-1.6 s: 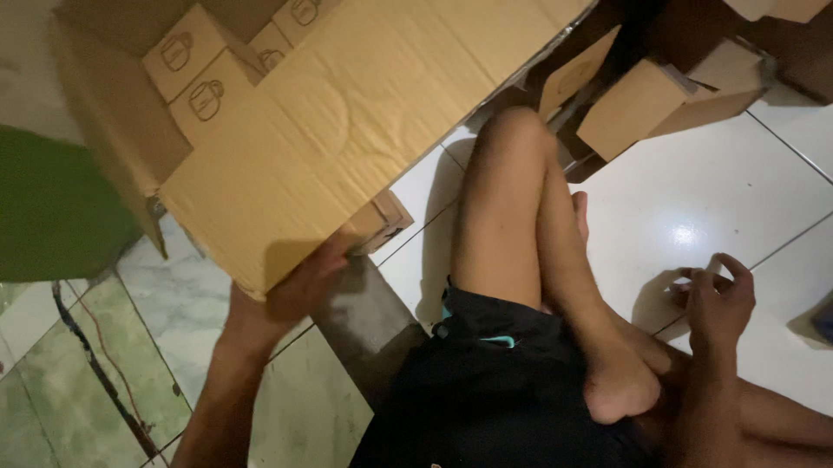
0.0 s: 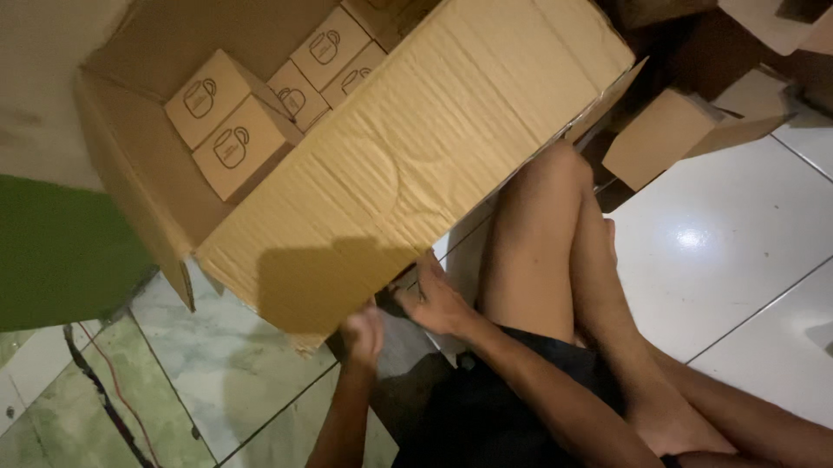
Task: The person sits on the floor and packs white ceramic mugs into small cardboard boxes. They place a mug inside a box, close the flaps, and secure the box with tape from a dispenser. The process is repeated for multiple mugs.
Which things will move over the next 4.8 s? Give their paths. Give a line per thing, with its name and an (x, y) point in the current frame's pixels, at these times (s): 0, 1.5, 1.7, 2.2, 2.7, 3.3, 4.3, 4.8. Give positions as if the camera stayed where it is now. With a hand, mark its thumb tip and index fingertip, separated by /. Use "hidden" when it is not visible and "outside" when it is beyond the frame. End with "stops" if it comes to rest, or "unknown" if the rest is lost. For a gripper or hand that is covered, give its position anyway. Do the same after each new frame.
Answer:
left hand: (358, 302)/(346, 279) (494, 344)/(482, 339) (697, 277)/(709, 261) outside (782, 289)/(799, 271) (779, 285)/(780, 269) unknown
right hand: (390, 289)/(408, 236) (697, 321)/(692, 301) (781, 341)/(768, 331) outside outside outside outside outside

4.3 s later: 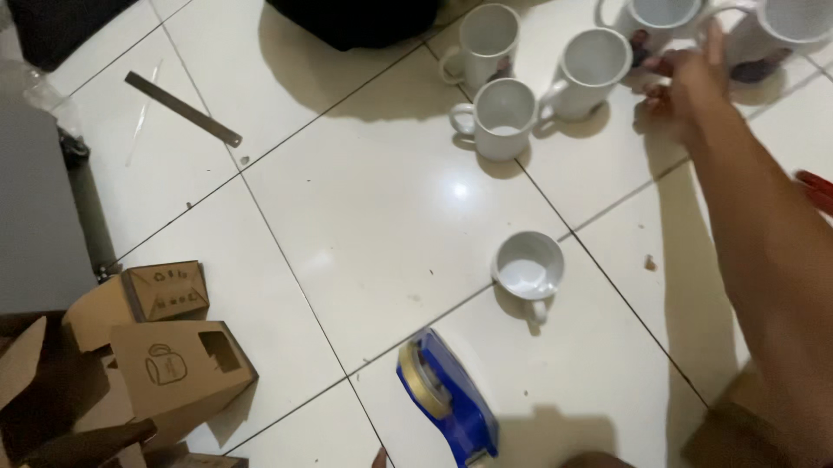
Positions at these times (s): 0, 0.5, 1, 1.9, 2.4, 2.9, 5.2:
white printed ceramic mug: (774, 32) (768, 30) (684, 113) (606, 290) stops
white printed ceramic mug: hidden hidden outside outside (791, 15) (756, 45) (670, 248)
white printed ceramic mug: (656, 22) (656, 22) (656, 22) (656, 22) (656, 22) (656, 22) (660, 160)
right hand: (665, 62)/(714, 24) (714, 36)/(703, 33) (677, 155)/(667, 167) (751, 117)/(744, 86) (735, 6)/(736, 13) (749, 86)/(740, 94) (659, 169)/(636, 157)

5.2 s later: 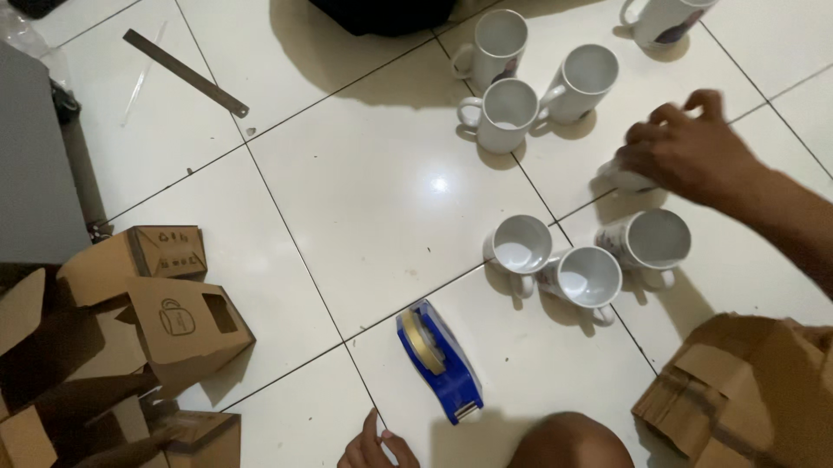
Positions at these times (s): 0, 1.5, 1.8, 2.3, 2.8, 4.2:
white printed ceramic mug: (644, 161) (595, 198) stops
white printed ceramic mug: (670, 18) (657, 95) (649, 145) (634, 168) stops
white printed ceramic mug: (582, 82) (582, 82) (582, 82) (562, 84) (569, 119) (595, 128)
right hand: (641, 170)/(622, 158) (647, 116)/(634, 93) (636, 161)/(634, 170) (554, 111)/(537, 90) (601, 141)/(563, 142) (521, 96)/(534, 91)

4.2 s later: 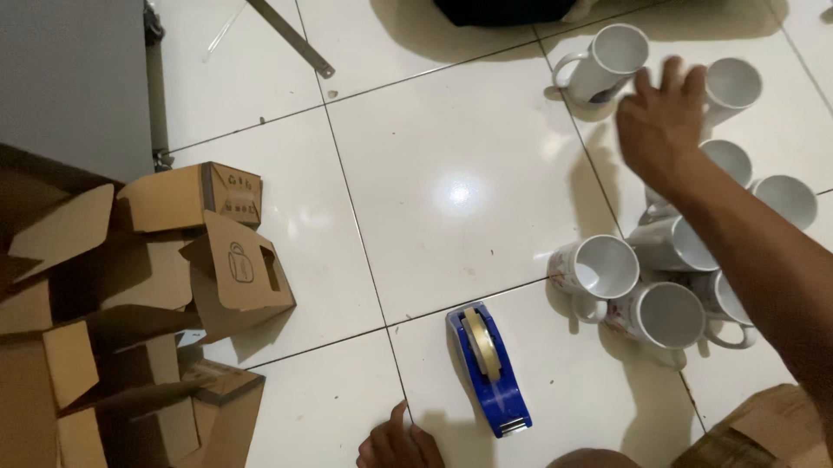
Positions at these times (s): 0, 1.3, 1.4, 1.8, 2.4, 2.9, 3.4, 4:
small cardboard box with mug drawing: (39, 396) (39, 396) (39, 396) (39, 396) (39, 396) (39, 396) (39, 396) outside
white printed ceramic mug: (609, 62) (618, 185) stops
left hand: (409, 431)/(403, 405) (409, 431)/(397, 406) (407, 433)/(395, 409) (399, 441)/(398, 410) outside/(248, 441) outside outside outside
right hand: (628, 123)/(640, 121) (636, 223)/(610, 222) (637, 230)/(619, 227) outside outside outside outside outside

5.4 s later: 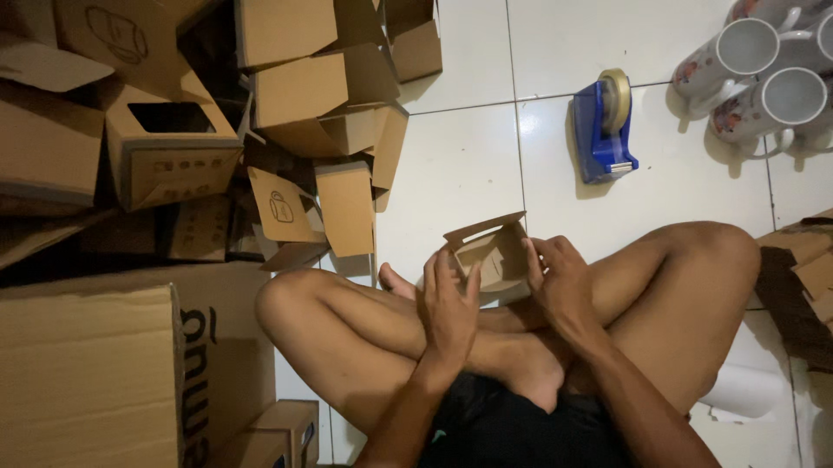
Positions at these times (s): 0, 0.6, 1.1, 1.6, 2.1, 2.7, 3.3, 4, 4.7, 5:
small cardboard box with mug drawing: (493, 260) (488, 237) (494, 238) (491, 253) (494, 244) (495, 241) (492, 241) (495, 242) (494, 231) (497, 238)
white printed ceramic mug: (771, 107) (771, 107) (782, 134) (488, 249) (480, 239) (491, 238) (487, 241) (497, 246) hidden hidden
left hand: (475, 266)/(451, 251) (447, 251)/(450, 265) (459, 236)/(430, 216) (449, 236)/(433, 213) (438, 238)/(428, 222) (444, 240)/(434, 223) (445, 246)/(436, 225) (474, 247)/(468, 238) (448, 234)/(458, 213) (450, 250)/(462, 221)
right hand: (527, 243)/(525, 245) (786, 141)/(801, 148) (811, 151)/(800, 169) (530, 260)/(519, 254) (513, 259)/(519, 251) (524, 255)/(536, 243) (523, 262)/(523, 249) (524, 240)/(538, 209) (525, 217)/(520, 189) (524, 270)/(517, 195)

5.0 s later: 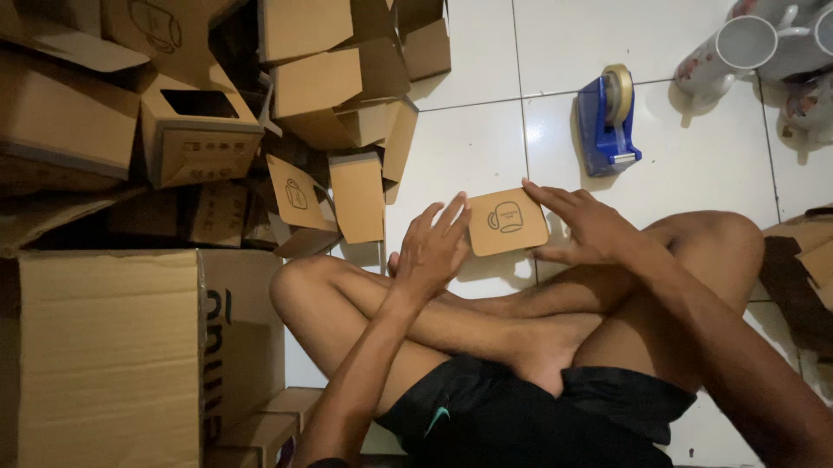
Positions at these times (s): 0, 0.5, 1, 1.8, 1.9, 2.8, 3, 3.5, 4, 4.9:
small cardboard box with mug drawing: (505, 224) (506, 227) (505, 222) (512, 212) (510, 211) (509, 204) (507, 202) stops
left hand: (459, 236)/(471, 207) (491, 258)/(489, 217) (484, 257)/(493, 243) (482, 236)/(492, 234) (483, 238)/(493, 235) (468, 235)/(483, 227) (465, 236)/(482, 226) (478, 225)/(471, 211) (471, 233)/(477, 225) (469, 233)/(475, 225)
right hand: (532, 254)/(525, 182) (527, 250)/(509, 215) (525, 246)/(504, 218) (537, 243)/(530, 214) (537, 242)/(530, 213) (535, 231)/(529, 215) (535, 232)/(529, 213) (538, 228)/(533, 207) (540, 227)/(529, 214) (501, 230)/(496, 227)

